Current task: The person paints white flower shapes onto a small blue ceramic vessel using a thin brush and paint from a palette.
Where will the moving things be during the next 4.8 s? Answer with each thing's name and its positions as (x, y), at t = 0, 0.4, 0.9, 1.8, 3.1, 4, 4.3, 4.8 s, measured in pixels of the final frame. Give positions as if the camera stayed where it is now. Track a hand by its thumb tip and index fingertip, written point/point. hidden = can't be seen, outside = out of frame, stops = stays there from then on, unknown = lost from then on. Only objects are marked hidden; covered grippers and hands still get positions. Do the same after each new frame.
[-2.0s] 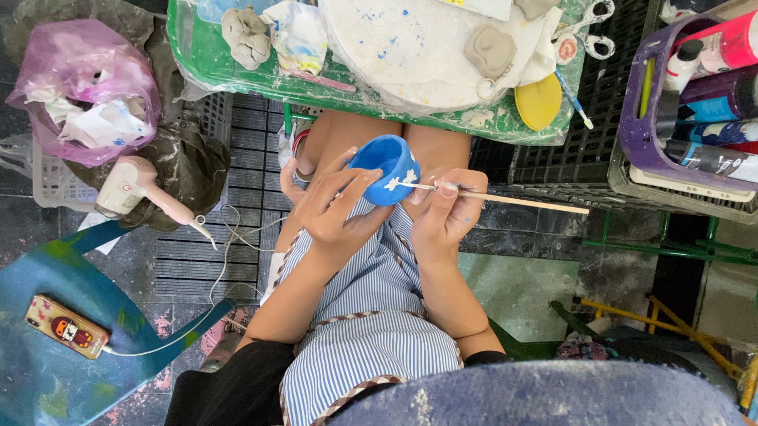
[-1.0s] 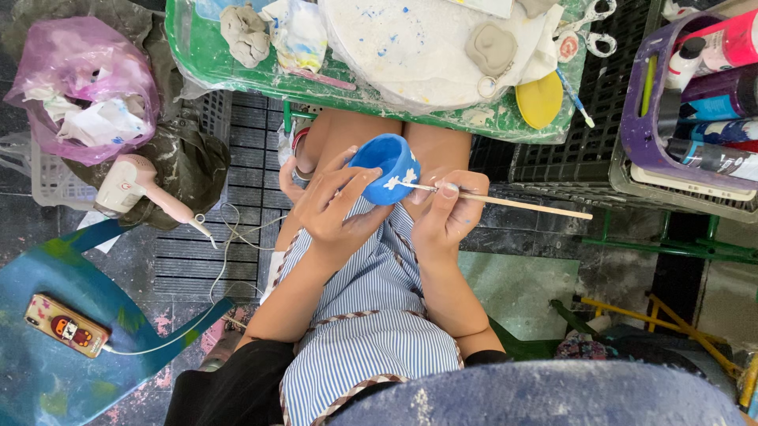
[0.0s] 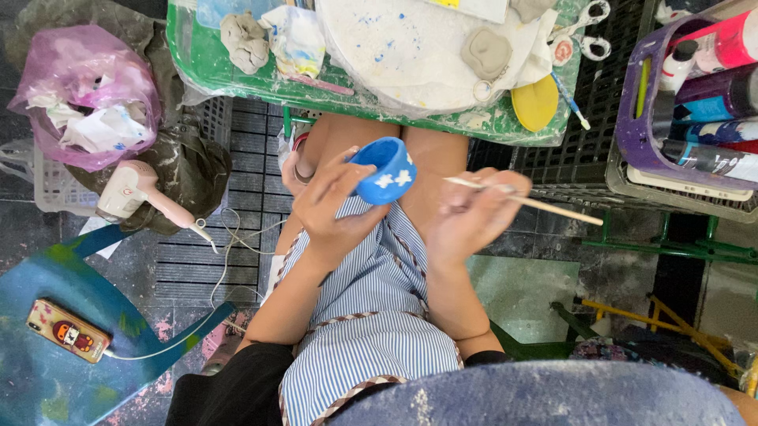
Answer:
small blue ceramic cup with white flowers: (383, 170) (367, 173) (388, 187) (391, 175) (361, 157) (350, 152) (350, 153) (376, 174)
thin wooden paintbrush: (523, 200) (446, 196) (450, 200) (491, 245) hidden outside (467, 37) (469, 242)
left hand: (388, 195)/(370, 173) (373, 191)/(357, 155) (391, 202)/(366, 158) (391, 200)/(370, 169) (359, 182)/(338, 154) (353, 170)/(331, 145) (354, 171)/(332, 145) (374, 197)/(356, 174)
right hand: (496, 184)/(483, 185) (399, 188)/(429, 161) (397, 194)/(431, 176) (443, 221)/(448, 212) (483, 78)/(489, 85) outside outside (434, 228)/(433, 214)

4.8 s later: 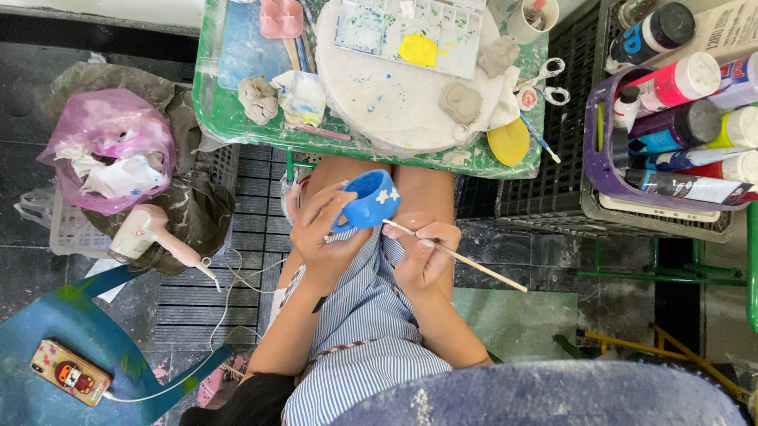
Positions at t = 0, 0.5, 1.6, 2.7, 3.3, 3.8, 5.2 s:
left hand: (370, 221)/(353, 198) (380, 229)/(362, 206) stops

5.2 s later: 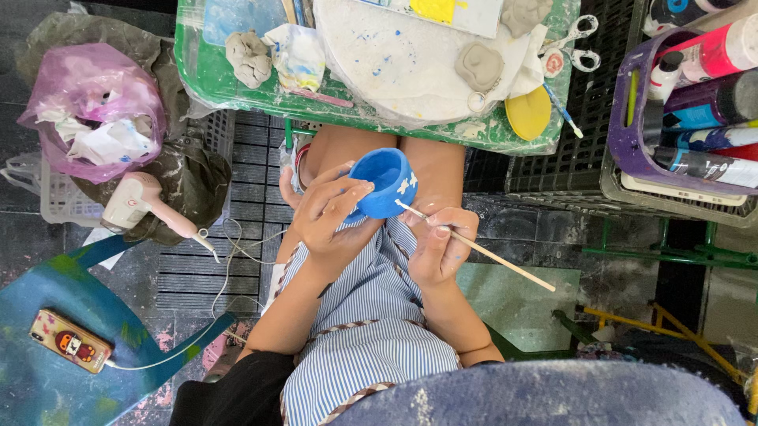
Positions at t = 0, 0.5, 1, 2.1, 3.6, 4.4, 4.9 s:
thin wooden paintbrush: (475, 245) (476, 244) (476, 245) (477, 243) (496, 223) stops
right hand: (440, 227)/(437, 217) (440, 228)/(437, 218) (442, 229)/(439, 218) (439, 224)/(436, 217) (451, 211)/(446, 204) (458, 217)/(448, 209) (457, 214)/(449, 207)

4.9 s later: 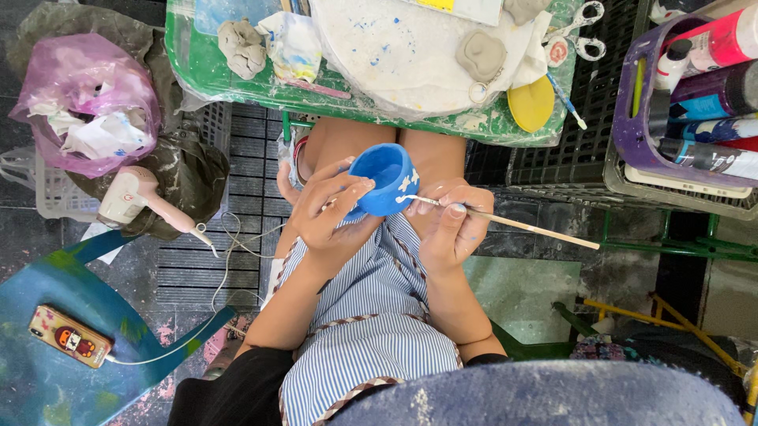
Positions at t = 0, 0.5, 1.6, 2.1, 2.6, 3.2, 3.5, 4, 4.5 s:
thin wooden paintbrush: (500, 220) (497, 217) (476, 238) (480, 237) (483, 234) (484, 231) (484, 231) (486, 228) (490, 213)
right hand: (457, 208)/(448, 200) (458, 211)/(450, 201) (440, 217)/(438, 209) (441, 219)/(438, 210) (448, 215)/(443, 210) (449, 216)/(443, 210) (446, 215)/(443, 208) (450, 212)/(446, 207) (450, 208)/(448, 203)

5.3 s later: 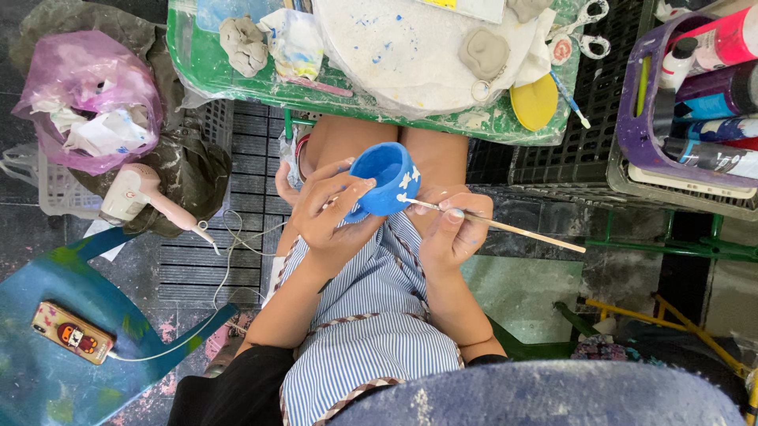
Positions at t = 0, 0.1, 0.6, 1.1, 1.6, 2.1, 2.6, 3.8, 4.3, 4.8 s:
thin wooden paintbrush: (494, 224) (495, 225) (494, 229) (496, 228) (494, 226) (505, 224) (496, 222) (511, 177) (512, 173) (514, 181)
right hand: (453, 211)/(450, 204) (454, 213)/(451, 205) (454, 218)/(451, 207) (458, 218)/(453, 207) (457, 213)/(452, 205) (476, 215)/(464, 208) (455, 210)/(450, 203) (445, 191)/(444, 191) (444, 185)/(442, 186) (439, 185)/(440, 186)

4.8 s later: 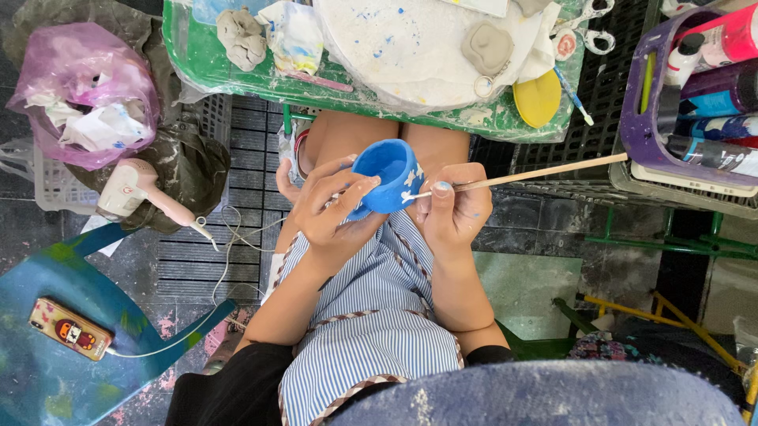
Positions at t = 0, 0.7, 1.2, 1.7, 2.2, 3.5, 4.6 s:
thin wooden paintbrush: (516, 178) (517, 176) (521, 179) (503, 192) (505, 194) stops
right hand: (440, 182)/(441, 182) (449, 182)/(447, 182) (460, 184)/(452, 184) (449, 190)/(442, 190) stops

